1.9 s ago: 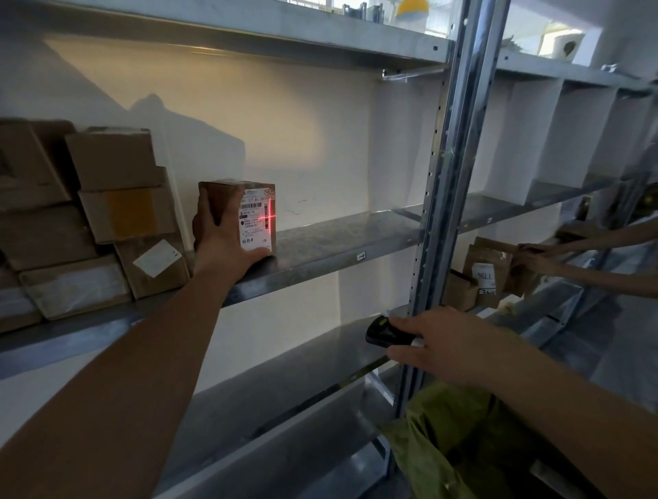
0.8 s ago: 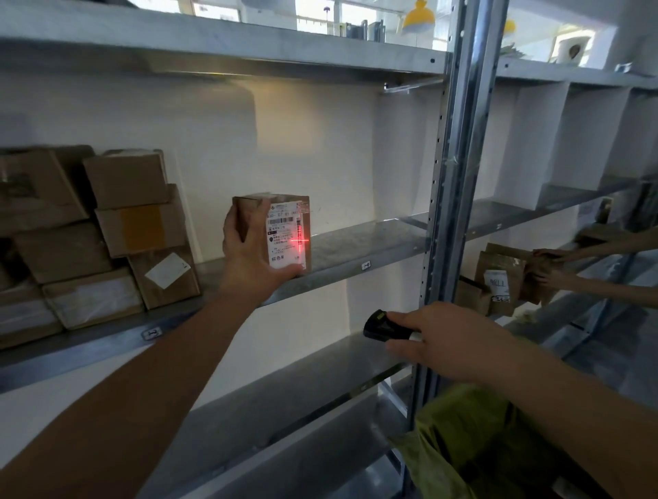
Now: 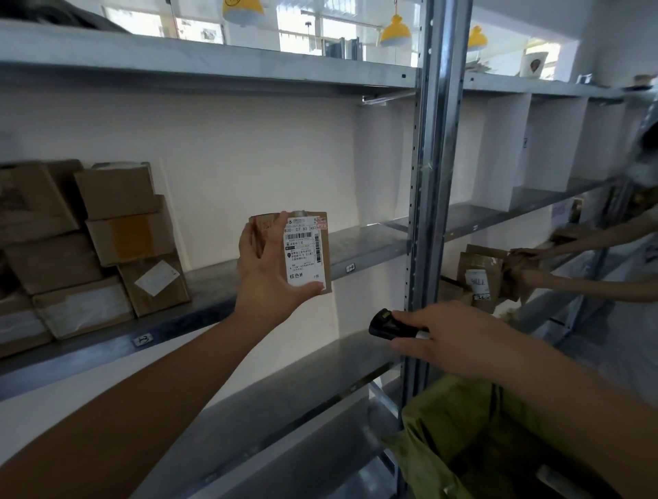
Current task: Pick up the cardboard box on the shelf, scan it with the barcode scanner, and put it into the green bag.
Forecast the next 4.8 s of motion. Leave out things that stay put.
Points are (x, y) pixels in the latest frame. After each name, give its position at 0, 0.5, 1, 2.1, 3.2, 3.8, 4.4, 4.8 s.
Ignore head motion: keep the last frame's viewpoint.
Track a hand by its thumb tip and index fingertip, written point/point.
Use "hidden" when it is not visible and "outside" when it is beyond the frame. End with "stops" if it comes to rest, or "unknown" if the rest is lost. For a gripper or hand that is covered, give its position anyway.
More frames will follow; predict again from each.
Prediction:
black handheld barcode scanner: (391, 326) (406, 341) (513, 432) outside outside outside (542, 474) (461, 399)
small cardboard box with large white label: (294, 253) (314, 276) (423, 386) (499, 469) (466, 448) (457, 462) hidden hidden
left hand: (325, 289)/(282, 213) (343, 315)/(292, 234) (449, 439)/(412, 332) (507, 498)/(491, 439) (472, 485)/(476, 468) outside/(487, 496) (499, 455)/(491, 417) (421, 419)/(400, 377)
right hand: (389, 338)/(387, 303) (408, 355)/(405, 316) (511, 442)/(515, 413) outside outside outside (535, 472)/(553, 474) (460, 405)/(460, 394)

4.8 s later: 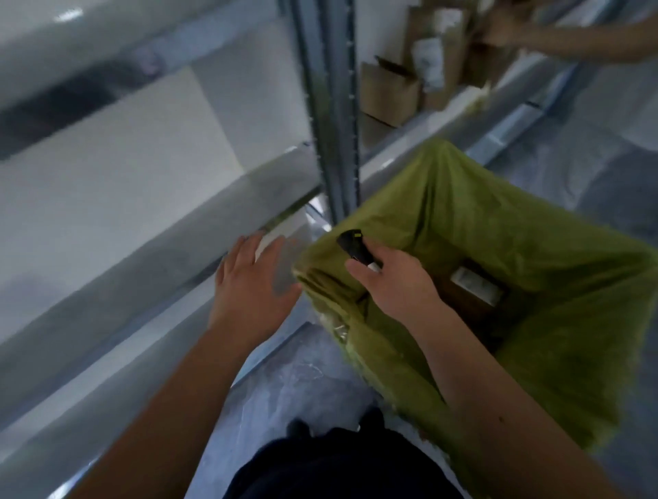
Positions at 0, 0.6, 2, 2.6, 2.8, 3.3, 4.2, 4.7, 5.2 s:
black handheld barcode scanner: (356, 248) outside outside outside hidden hidden outside outside outside
left hand: (300, 281)/(277, 233) outside unknown
right hand: (350, 259)/(360, 239) outside outside unknown

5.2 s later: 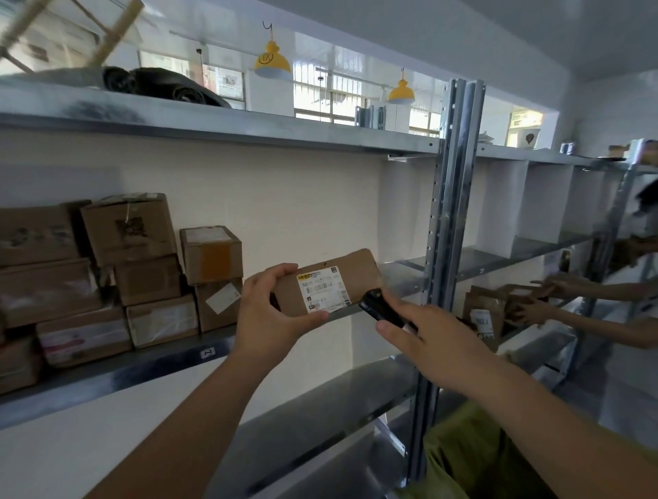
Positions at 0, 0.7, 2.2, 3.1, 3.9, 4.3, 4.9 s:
black handheld barcode scanner: (380, 309) (383, 374) outside outside outside outside outside
long cardboard box with yellow-marked label: (326, 286) (323, 295) (514, 463) outside outside outside outside
left hand: (327, 316)/(297, 267) (317, 320)/(299, 275) (500, 480)/(478, 436) outside outside outside outside
right hand: (381, 319)/(378, 286) (383, 386)/(375, 346) outside outside outside outside outside

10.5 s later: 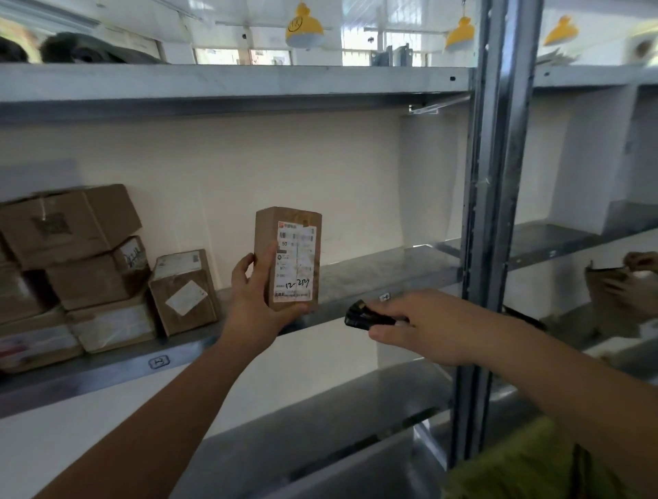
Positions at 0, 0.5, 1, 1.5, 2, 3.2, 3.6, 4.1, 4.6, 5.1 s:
black handheld barcode scanner: (367, 318) (364, 343) outside outside outside outside outside outside outside outside
cardboard box with orange tape: (289, 259) (275, 282) (377, 441) outside outside outside outside outside outside outside
left hand: (306, 307)/(272, 241) (308, 336)/(262, 259) outside/(373, 407) outside/(530, 497) outside outside outside outside outside outside
right hand: (369, 328)/(360, 308) (359, 360)/(361, 316) outside/(489, 483) outside outside outside outside outside outside outside

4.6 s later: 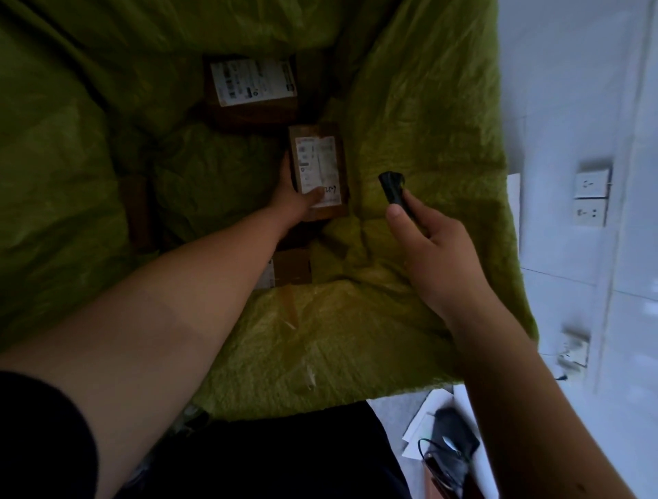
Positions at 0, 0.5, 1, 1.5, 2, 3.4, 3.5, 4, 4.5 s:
black handheld barcode scanner: (394, 190) (383, 194) (375, 199) (380, 208) (342, 210) hidden hidden hidden hidden
cardboard box with orange tape: (318, 172) (309, 181) (310, 183) (311, 201) (311, 201) hidden hidden hidden hidden
left hand: (321, 191)/(288, 153) (305, 204)/(282, 172) (302, 212)/(277, 184) (269, 211)/(250, 161) (287, 257)/(228, 188) unknown
right hand: (394, 205)/(405, 184) (383, 208)/(399, 186) (374, 210)/(393, 188) (369, 226)/(393, 185) (343, 237)/(348, 166) unknown

